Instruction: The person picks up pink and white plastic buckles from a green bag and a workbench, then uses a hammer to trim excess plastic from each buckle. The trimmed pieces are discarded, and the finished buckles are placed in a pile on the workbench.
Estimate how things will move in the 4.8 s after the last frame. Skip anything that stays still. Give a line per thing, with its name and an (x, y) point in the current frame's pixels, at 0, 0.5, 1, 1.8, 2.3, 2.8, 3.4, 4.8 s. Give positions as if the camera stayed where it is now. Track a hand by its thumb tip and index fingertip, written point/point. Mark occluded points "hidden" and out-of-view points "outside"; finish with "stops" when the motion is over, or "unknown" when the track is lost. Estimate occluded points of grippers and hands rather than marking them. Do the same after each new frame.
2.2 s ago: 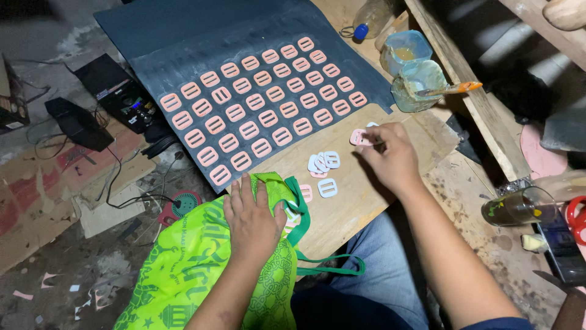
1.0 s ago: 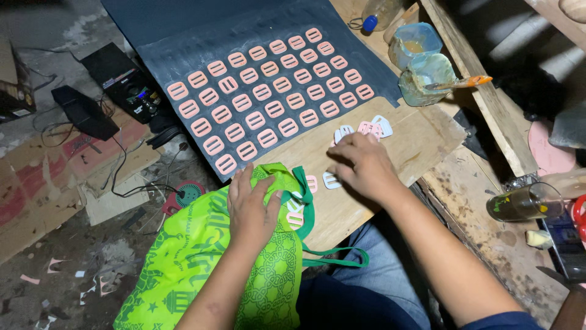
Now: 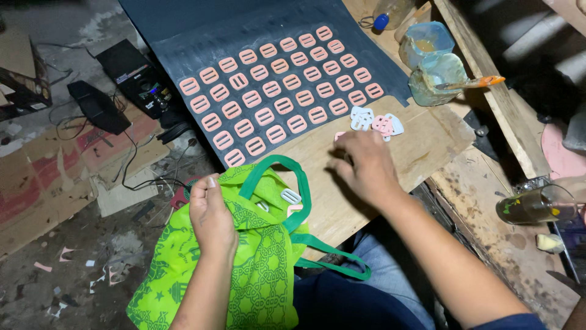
green bag: (229, 252) (222, 255) (227, 250) (221, 266) (203, 273) (207, 275) (217, 276) (226, 248)
left hand: (211, 180)/(218, 178) (293, 226)/(235, 190) (265, 219)/(233, 197) (257, 218)/(251, 201) (283, 264)/(275, 249) (236, 260)/(220, 244) (236, 263)/(235, 259) (307, 205)/(289, 175)
right hand: (333, 164)/(338, 149) (306, 213)/(302, 195) (293, 228)/(297, 216) (278, 216)/(266, 209) (224, 270)/(213, 263) (199, 278)/(188, 268) (200, 251)/(190, 238) (317, 196)/(314, 156)

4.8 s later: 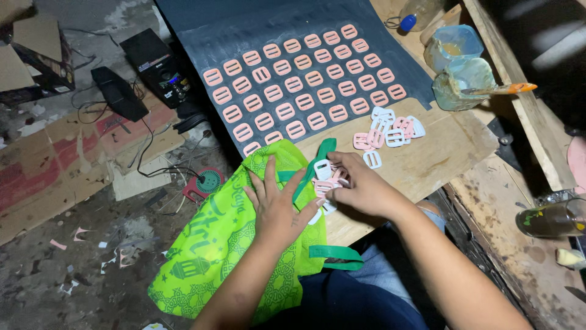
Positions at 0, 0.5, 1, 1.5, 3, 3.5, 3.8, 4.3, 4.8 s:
left hand: (321, 202)/(304, 171) (319, 204)/(302, 174) (318, 205)/(301, 173) (319, 205)/(300, 172) (301, 188)/(302, 174) stops
right hand: (331, 193)/(330, 154) (361, 178)/(357, 157) (393, 141)/(392, 130) (347, 177)/(355, 163) (316, 266)/(302, 259) (327, 206)/(338, 199) (375, 157)/(376, 153) (329, 213)/(334, 190) (381, 154)/(389, 148)

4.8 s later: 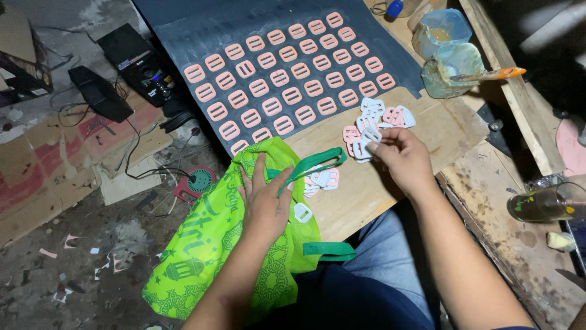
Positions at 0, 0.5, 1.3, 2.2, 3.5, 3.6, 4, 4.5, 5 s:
green bag: (233, 234) (233, 234) (233, 233) (241, 242) (242, 248) stops
left hand: (292, 189)/(293, 170) (290, 189)/(293, 170) (272, 175)/(279, 163) (179, 184)/(205, 180) (146, 201)/(171, 194) (144, 204)/(169, 196) (160, 209)/(184, 194) (254, 241)/(232, 214) (253, 237)/(222, 204)
right hand: (373, 146)/(380, 140) (327, 191)/(338, 173) (315, 192)/(322, 175) (308, 193)/(304, 168) (307, 200)/(300, 187) (311, 189)/(305, 177) (298, 234)/(291, 216) (308, 222)/(306, 203) (290, 231)/(281, 222)

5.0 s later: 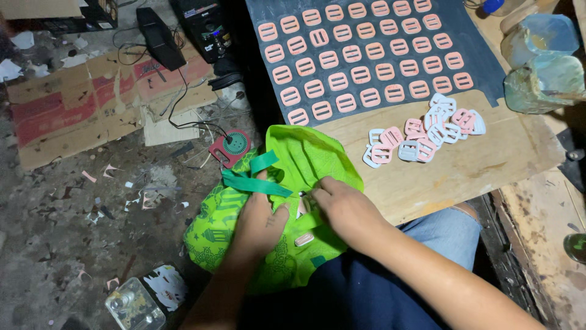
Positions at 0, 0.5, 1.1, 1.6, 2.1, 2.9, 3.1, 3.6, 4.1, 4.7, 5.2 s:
stack of pink and white buckles: hidden hidden hidden (285, 199) (301, 199) (297, 194) (298, 193) (304, 196) (299, 194) (250, 178) (254, 182)
left hand: (285, 205)/(262, 167) (275, 206)/(256, 176) (279, 197)/(274, 174) (258, 194)/(257, 169) (264, 195)/(231, 175) (302, 207)/(289, 178) (302, 207)/(290, 177) (299, 203)/(299, 188) (293, 194)/(291, 187) (244, 182)/(243, 167) (250, 187)/(248, 172)
right hand: (323, 209)/(316, 198) (331, 196)/(331, 189) (306, 221)/(300, 210) (291, 219)/(286, 207) (307, 207)/(304, 191) (316, 197)/(306, 192) (315, 197)/(308, 191) (316, 193)/(311, 196) (312, 204)/(308, 197) (291, 219)/(284, 205) (284, 224)/(291, 213)

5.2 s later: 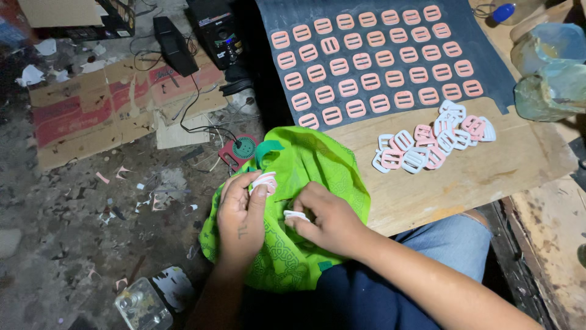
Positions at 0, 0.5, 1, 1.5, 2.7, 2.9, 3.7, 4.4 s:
stack of pink and white buckles: (264, 184) (318, 190) (436, 133) (433, 139) stops
handful of white and pink buckles: hidden hidden hidden hidden (331, 192) (333, 186) (316, 205) (317, 213)
left hand: (261, 189)/(259, 174) (300, 206)/(301, 179) (274, 194)/(265, 169) (269, 187)/(266, 180) (328, 265)/(323, 277) (319, 202)/(322, 188) (307, 197)/(322, 184) (309, 207)/(323, 193)
right hand: (293, 226)/(299, 215) (319, 208)/(324, 198) (428, 133)/(444, 126) (292, 219)/(285, 203) (328, 197)/(335, 178) (340, 198)/(348, 175) (328, 200)/(327, 187) (326, 215)/(328, 189)

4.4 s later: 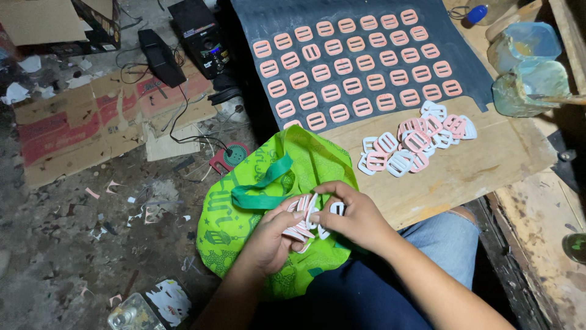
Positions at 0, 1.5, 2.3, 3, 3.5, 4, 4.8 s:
green bag: (275, 213) (278, 211) (238, 205) (122, 215) (200, 223) (213, 211) (213, 211)
handful of white and pink buckles: (307, 218) (426, 118) (419, 123) (419, 123) (419, 123) (419, 123) hidden
pink plastic buckle: hidden hidden hidden hidden hidden (340, 175) (313, 155)
left hand: (299, 212)/(313, 198) (286, 222)/(277, 189) (252, 246)/(236, 206) (76, 232)/(53, 213) (229, 200)/(209, 187) (312, 166)/(304, 163) (309, 167)/(312, 155)
right hand: (316, 220)/(318, 194) (427, 128)/(449, 102) (269, 227)/(252, 220) (364, 192)/(356, 190) (366, 171)/(368, 155) (339, 179)/(339, 180) (393, 183)/(399, 176)

